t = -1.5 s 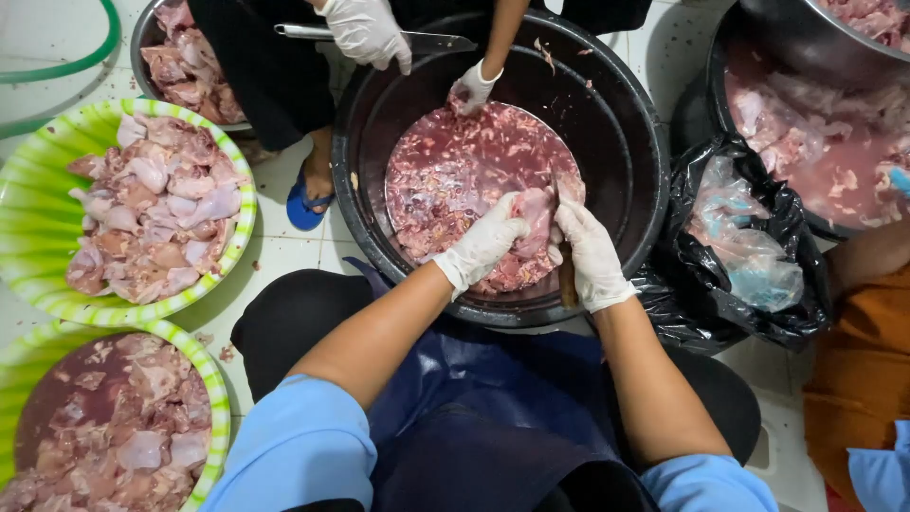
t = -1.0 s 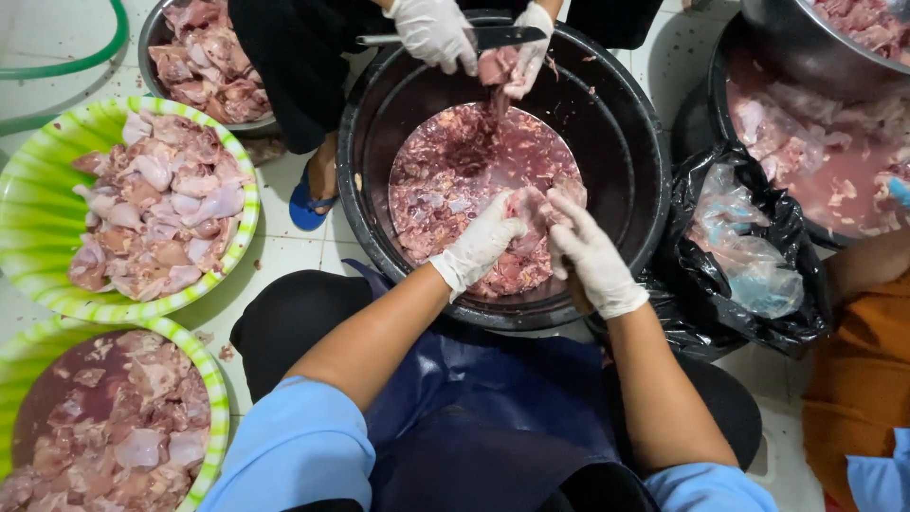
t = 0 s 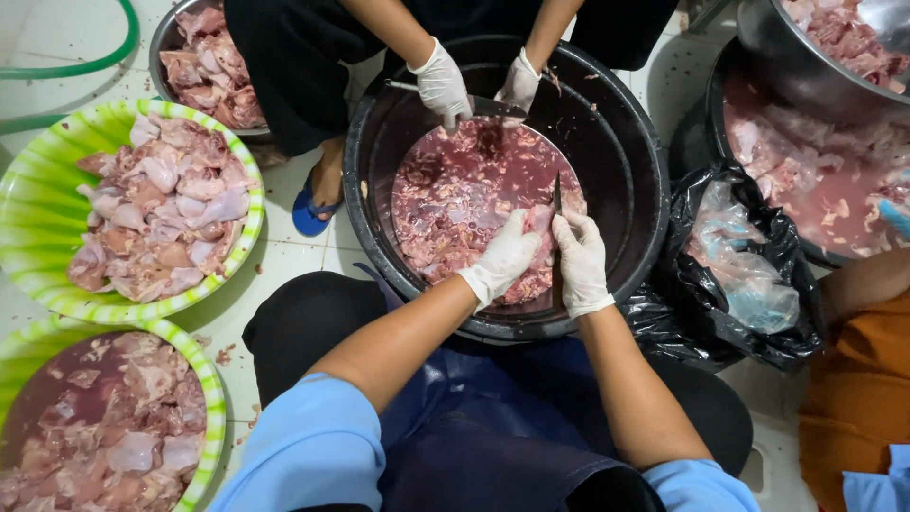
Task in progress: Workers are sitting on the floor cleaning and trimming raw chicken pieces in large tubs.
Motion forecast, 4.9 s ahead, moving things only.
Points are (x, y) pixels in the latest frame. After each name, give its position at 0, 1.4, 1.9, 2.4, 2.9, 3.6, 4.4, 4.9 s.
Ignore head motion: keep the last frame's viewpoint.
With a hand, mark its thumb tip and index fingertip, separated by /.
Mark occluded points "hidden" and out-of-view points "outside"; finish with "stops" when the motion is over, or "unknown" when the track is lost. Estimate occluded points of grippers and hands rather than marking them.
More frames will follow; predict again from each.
wooden-handled knife: (557, 239) (567, 274) (588, 277) (586, 270) (562, 254) (581, 286) (590, 268) (576, 259)
pale skin-on chicken piece: (537, 233) (543, 234) (564, 236) (548, 241) (533, 229) (537, 238) (537, 231) (533, 222)
left hand: (555, 239)/(546, 212) (547, 260)/(546, 219) (544, 215)/(545, 213) (554, 256)/(544, 220) (546, 254)/(537, 213) (543, 260)/(550, 228) (524, 247)/(535, 210) (519, 239)/(525, 209)
right hand: (559, 217)/(561, 215) (547, 251)/(547, 247) (574, 255)/(578, 254) (568, 243)/(566, 235) (553, 258)/(551, 211) (568, 244)/(561, 212) (587, 231)/(580, 202) (574, 232)/(566, 203)

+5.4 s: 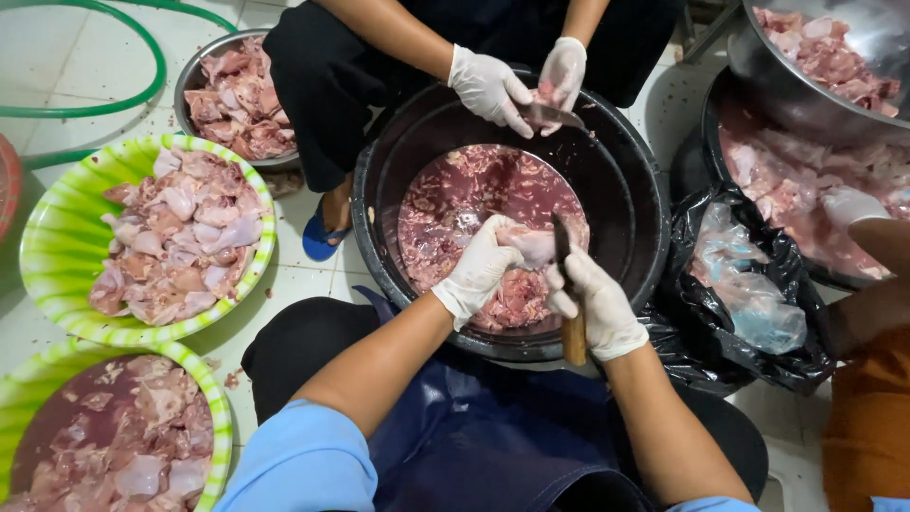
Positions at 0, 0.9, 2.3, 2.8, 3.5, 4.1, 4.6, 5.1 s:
wooden-handled knife: (567, 284) (556, 291) (581, 280) (572, 281) (560, 293) (615, 276) (673, 243) (651, 262)
pale skin-on chicken piece: (530, 246) (532, 240) (529, 232) (542, 247) (536, 291) (496, 314) (484, 300) (498, 301)
left hand: (521, 265)/(519, 231) (527, 262)/(522, 233) (521, 221)/(522, 210) (529, 239)/(533, 241) (553, 271)/(550, 261) (506, 302)/(505, 304) (493, 317)/(483, 277) (516, 292)/(517, 284)
right hand: (569, 256)/(556, 240) (549, 272)/(559, 229) (582, 250)/(581, 219) (572, 255)/(572, 227) (554, 265)/(549, 261) (621, 252)/(594, 248) (691, 231)/(658, 213) (655, 244)/(631, 230)

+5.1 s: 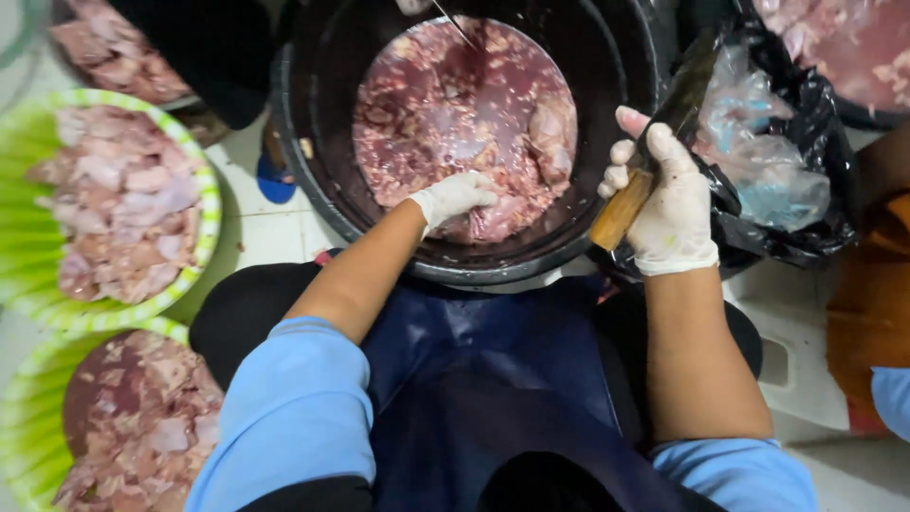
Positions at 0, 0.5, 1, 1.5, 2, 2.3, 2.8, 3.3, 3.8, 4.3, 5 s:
wooden-handled knife: (651, 154) (517, 210) (531, 164) (516, 190) (529, 195) (526, 176) (533, 174) (487, 188) (535, 189) (510, 199) (544, 179)
pale skin-on chicken piece: (486, 213) (483, 187) (492, 148) (470, 163) (491, 155) (469, 155) (446, 140) (441, 140) (424, 130) (101, 222) hidden
left hand: (504, 201)/(505, 190) (470, 159)/(484, 152) (463, 170)/(461, 139) (458, 163)/(452, 130) (489, 177)/(477, 131) (484, 168)/(470, 152) (450, 142)/(441, 122) (443, 140)/(432, 114) (433, 138)/(422, 121) (129, 228)/(146, 207) (85, 301)/(82, 287)
right hand: (655, 129)/(624, 112) (491, 203)/(493, 192) (486, 173)/(518, 141) (482, 187)/(492, 148) (497, 178)/(510, 175) (489, 190)/(504, 178) (497, 188)/(498, 162) (482, 199)/(489, 147) (544, 127)/(519, 156) (507, 157)/(494, 164) (550, 141)/(532, 142)

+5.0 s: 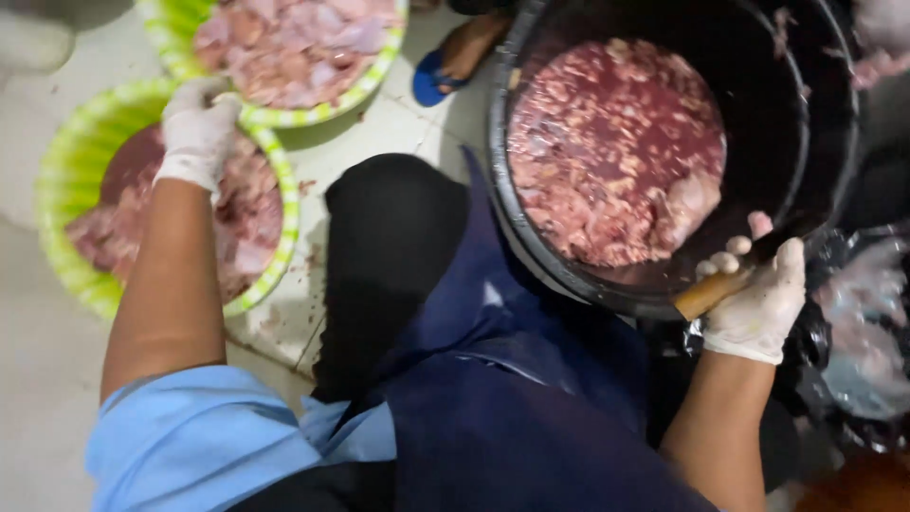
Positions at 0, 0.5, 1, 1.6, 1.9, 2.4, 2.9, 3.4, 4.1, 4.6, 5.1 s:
wooden-handled knife: (751, 266) (772, 286) (767, 284) (778, 295) (784, 296) (755, 300) (714, 261) (732, 235) (752, 251) (719, 253) (692, 231)
pink raw chicken piece: hidden hidden hidden hidden hidden (617, 193) (724, 226) (708, 203) (719, 218) (702, 206) (666, 213)
left hand: (228, 98)/(230, 83) (558, 188)/(555, 181) (560, 223)/(569, 215) (574, 192)/(572, 182) (554, 147)/(546, 148) (635, 201)/(633, 197) (721, 273)/(703, 262) (706, 194)/(691, 185) (685, 215)/(695, 202) (700, 194)/(695, 186) (677, 202)/(672, 200)
right hand: (791, 240)/(761, 229) (829, 254)/(784, 232) (805, 262)/(761, 241) (819, 279)/(772, 252) (821, 284)/(778, 256) (790, 277)/(764, 253) (743, 206)/(719, 204) (731, 208)/(734, 209) (752, 220)/(749, 215) (719, 218)/(741, 205) (659, 229)/(687, 216)

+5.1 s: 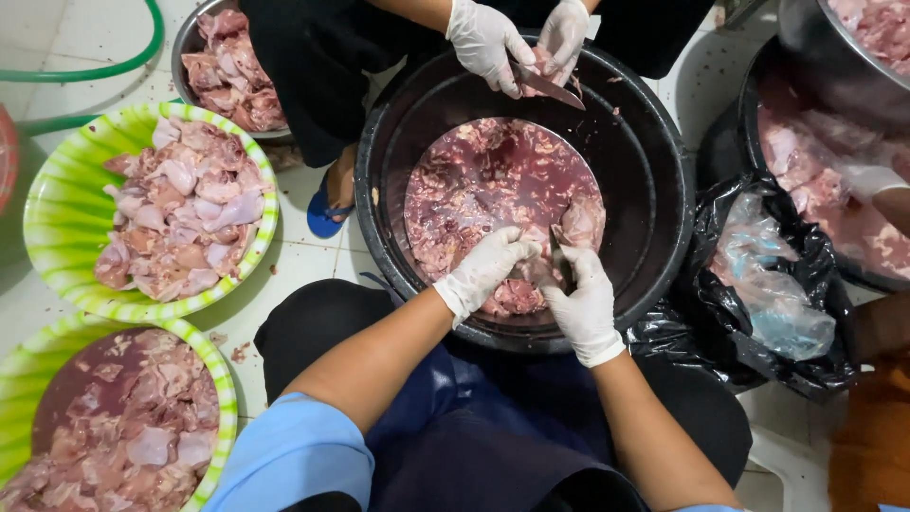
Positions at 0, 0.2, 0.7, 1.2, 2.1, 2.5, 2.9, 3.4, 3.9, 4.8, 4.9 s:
wooden-handled knife: (562, 266) (560, 270) (585, 266) (592, 271) (581, 271) (580, 269) (577, 271) (569, 275) (575, 273) (600, 270) (596, 281)
pink raw chicken piece: (537, 257) (537, 256) (546, 260) (551, 262) (534, 260) (532, 257) (532, 260) (543, 259) (553, 265) (575, 250) (570, 249)
left hand: (544, 245)/(541, 243) (542, 245)/(539, 247) (563, 242)/(548, 245) (559, 261)/(559, 238) (556, 256)/(542, 238) (543, 254)/(530, 245) (547, 267)/(532, 228) (550, 279)/(555, 235) (563, 296)/(570, 248) (559, 272)/(567, 257) (543, 255)/(542, 224)
right hand: (536, 274)/(552, 256) (536, 270)/(547, 261) (554, 259)/(562, 255) (561, 257)/(568, 254) (559, 257)/(562, 249) (563, 253)/(563, 244) (556, 257)/(557, 248) (549, 252)/(552, 252) (552, 242)/(557, 238) (584, 239)/(592, 229) (580, 245)/(591, 228)

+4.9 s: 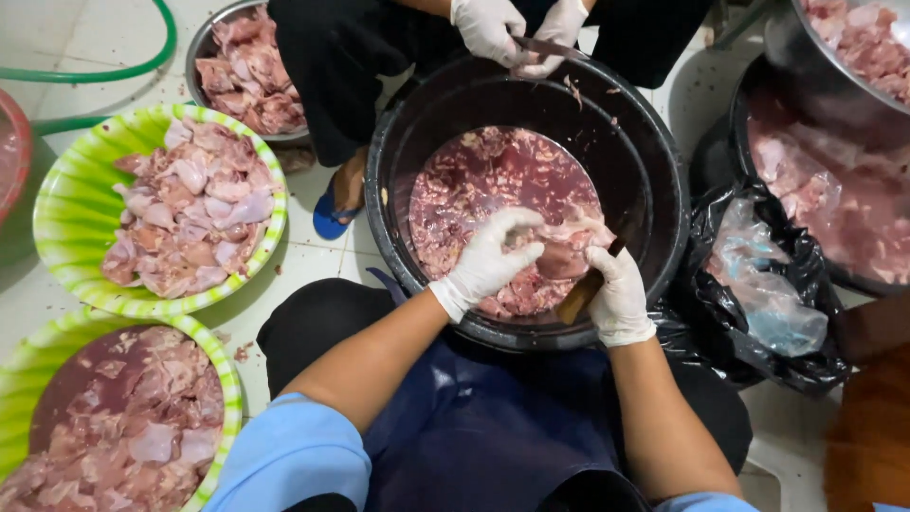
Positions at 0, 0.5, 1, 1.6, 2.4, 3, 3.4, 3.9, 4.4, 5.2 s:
wooden-handled knife: (596, 274) (584, 269) (589, 267) (557, 256) (558, 270) (564, 270) (583, 276) (582, 270) (594, 273) (595, 286)
pink raw chicken piece: (570, 245) (550, 261) (540, 252) (534, 254) (533, 251) (534, 250) (541, 250) (540, 247) (551, 248) (557, 246)
left hand: (544, 251)/(543, 222) (555, 247)/(552, 224) (549, 231)/(544, 227) (546, 260)/(548, 231) (535, 243)/(542, 229) (537, 244)/(540, 220) (551, 240)/(552, 227) (560, 239)/(555, 232) (541, 237)/(547, 221) (563, 243)/(568, 228)
right hand: (581, 240)/(591, 224) (551, 253)/(557, 238) (582, 243)/(575, 217) (555, 267)/(552, 228) (555, 278)/(557, 229) (561, 264)/(565, 222) (580, 249)/(580, 218) (581, 246)/(572, 220) (595, 241)/(588, 218) (594, 265)/(589, 229)

